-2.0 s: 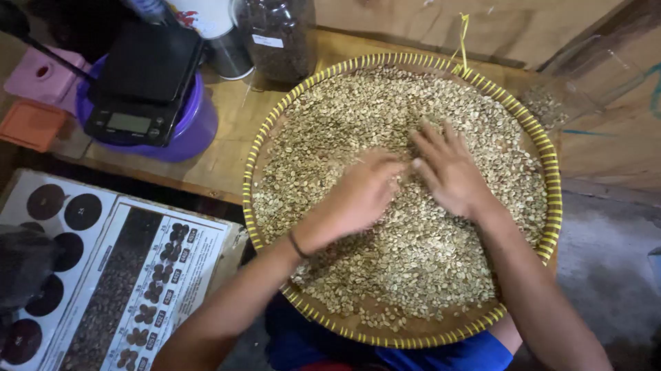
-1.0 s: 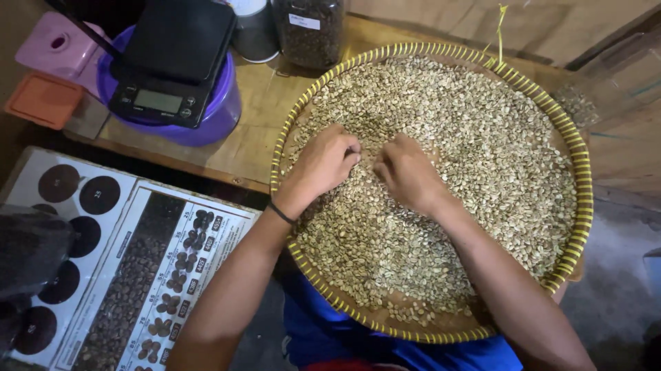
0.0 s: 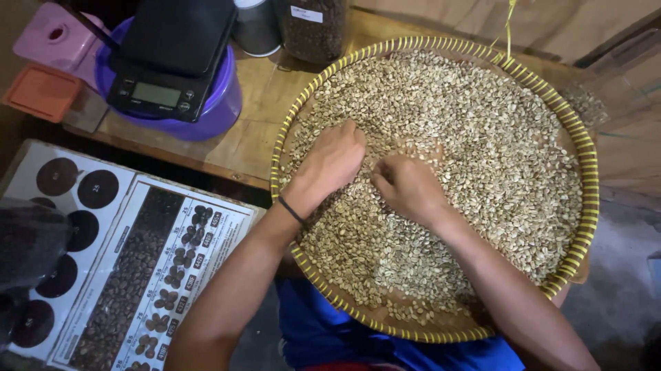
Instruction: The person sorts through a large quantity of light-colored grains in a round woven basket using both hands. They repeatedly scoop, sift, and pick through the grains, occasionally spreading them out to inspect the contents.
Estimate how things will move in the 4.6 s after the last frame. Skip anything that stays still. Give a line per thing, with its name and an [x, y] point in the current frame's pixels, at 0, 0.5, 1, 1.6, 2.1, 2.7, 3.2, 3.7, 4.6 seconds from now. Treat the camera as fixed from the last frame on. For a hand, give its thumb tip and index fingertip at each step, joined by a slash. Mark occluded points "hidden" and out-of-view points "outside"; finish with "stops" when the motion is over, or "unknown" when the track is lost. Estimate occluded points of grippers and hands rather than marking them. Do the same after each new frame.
left hand: [356, 153]/[354, 148] [346, 159]/[344, 157] [353, 173]/[350, 174] [365, 150]/[364, 150] [367, 149]/[372, 142] [358, 125]/[361, 136] [355, 124]/[362, 141] [373, 160]/[376, 157] [365, 161]/[361, 161]
right hand: [375, 186]/[375, 181] [366, 187]/[364, 181] [413, 154]/[412, 155] [375, 189]/[371, 182] [397, 154]/[393, 155] [409, 209]/[389, 220] [431, 155]/[432, 125] [448, 171]/[438, 160] [390, 166]/[378, 136]

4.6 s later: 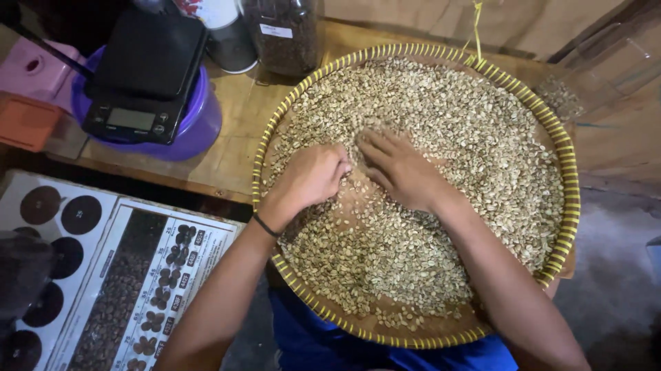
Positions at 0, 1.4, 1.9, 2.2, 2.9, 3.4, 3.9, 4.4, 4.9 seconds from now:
left hand: [345, 169]/[342, 169] [386, 144]/[389, 138] [405, 181]/[406, 178] [402, 172]/[399, 173] [419, 171]/[419, 175] [395, 162]/[398, 161] [400, 180]/[401, 178] [399, 145]/[396, 155] [397, 181]/[395, 184]
right hand: [366, 174]/[353, 144] [399, 148]/[400, 144] [427, 168]/[433, 168] [468, 145]/[470, 134] [421, 190]/[424, 177] [439, 199]/[437, 191] [443, 184]/[435, 180] [421, 192]/[420, 188] [431, 170]/[433, 167]

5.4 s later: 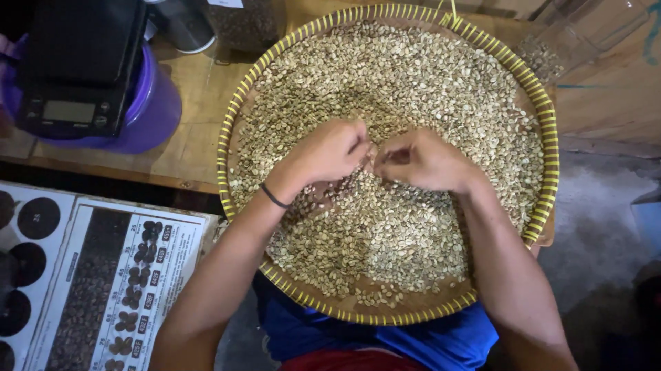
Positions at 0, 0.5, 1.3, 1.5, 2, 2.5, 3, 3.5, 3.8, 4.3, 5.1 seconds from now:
left hand: [364, 153]/[360, 160] [342, 119]/[349, 117] [334, 190]/[336, 187] [339, 195]/[338, 190] [340, 183]/[336, 183] [327, 146]/[335, 155] [331, 167]/[337, 175] [340, 197]/[337, 195] [351, 192]/[352, 191] [354, 204]/[352, 204] [351, 147]/[357, 150]
right hand: [383, 175]/[378, 179] [366, 183]/[357, 179] [359, 185]/[362, 188] [359, 187]/[364, 185] [358, 187]/[365, 179] [369, 165]/[354, 167] [349, 199]/[354, 193] [361, 190]/[365, 185] [368, 181]/[376, 175] [396, 167]/[380, 177] [398, 186]/[397, 187]

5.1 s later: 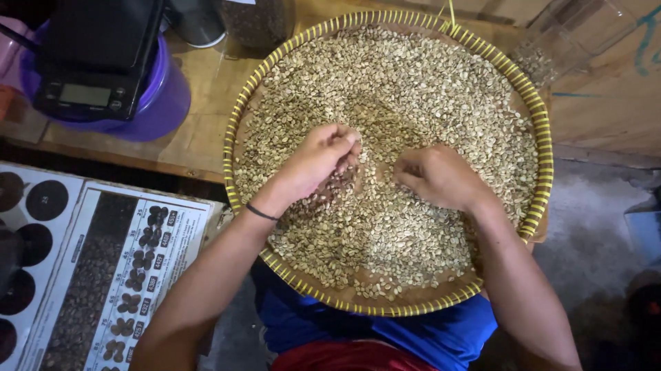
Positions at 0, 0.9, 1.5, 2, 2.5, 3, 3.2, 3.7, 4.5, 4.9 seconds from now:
left hand: [352, 139]/[357, 143] [342, 136]/[344, 144] [336, 141]/[344, 140] [336, 171]/[337, 169] [340, 181]/[337, 182] [333, 121]/[337, 127] [337, 127]/[341, 122] [353, 151]/[359, 149] [360, 132]/[359, 141] [381, 170]/[382, 173]
right hand: [396, 179]/[395, 181] [379, 169]/[380, 165] [359, 152]/[352, 145] [362, 145]/[369, 144] [374, 169]/[368, 163] [384, 154]/[382, 142] [369, 151]/[362, 137] [388, 131]/[388, 131] [383, 161]/[388, 160] [401, 166]/[395, 163]

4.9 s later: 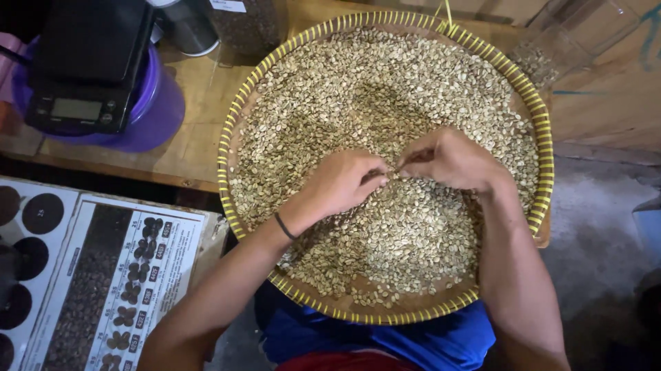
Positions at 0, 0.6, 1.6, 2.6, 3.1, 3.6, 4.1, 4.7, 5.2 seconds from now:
left hand: [380, 178]/[381, 181] [391, 190]/[393, 184] [379, 200]/[383, 198] [376, 190]/[381, 192] [358, 138]/[360, 152] [355, 194]/[355, 195] [354, 165]/[357, 169] [365, 193]/[371, 192] [379, 167]/[381, 171]
right hand: [400, 173]/[394, 170] [403, 162]/[396, 152] [403, 174]/[399, 187] [410, 168]/[402, 171] [393, 189]/[390, 186] [407, 166]/[398, 157] [380, 187]/[379, 180] [396, 156]/[389, 155] [410, 132]/[397, 140]

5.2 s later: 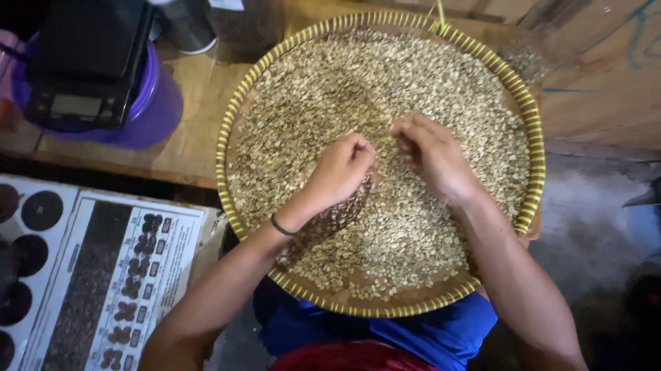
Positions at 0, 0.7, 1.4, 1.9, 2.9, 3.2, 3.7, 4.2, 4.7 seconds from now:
left hand: [375, 161]/[378, 165] [436, 122]/[431, 110] [418, 155]/[408, 114] [413, 172]/[403, 128] [447, 187]/[433, 135] [393, 175]/[392, 141] [311, 141]/[291, 101] [312, 167]/[308, 134] [311, 141]/[311, 141]
right hand: [406, 126]/[392, 134] [405, 117]/[389, 113] [456, 65]/[477, 100] [570, 5]/outside [408, 101]/[403, 79] [385, 86]/[381, 65] [306, 135]/[293, 104] [366, 170]/[364, 131] [360, 115]/[356, 110]

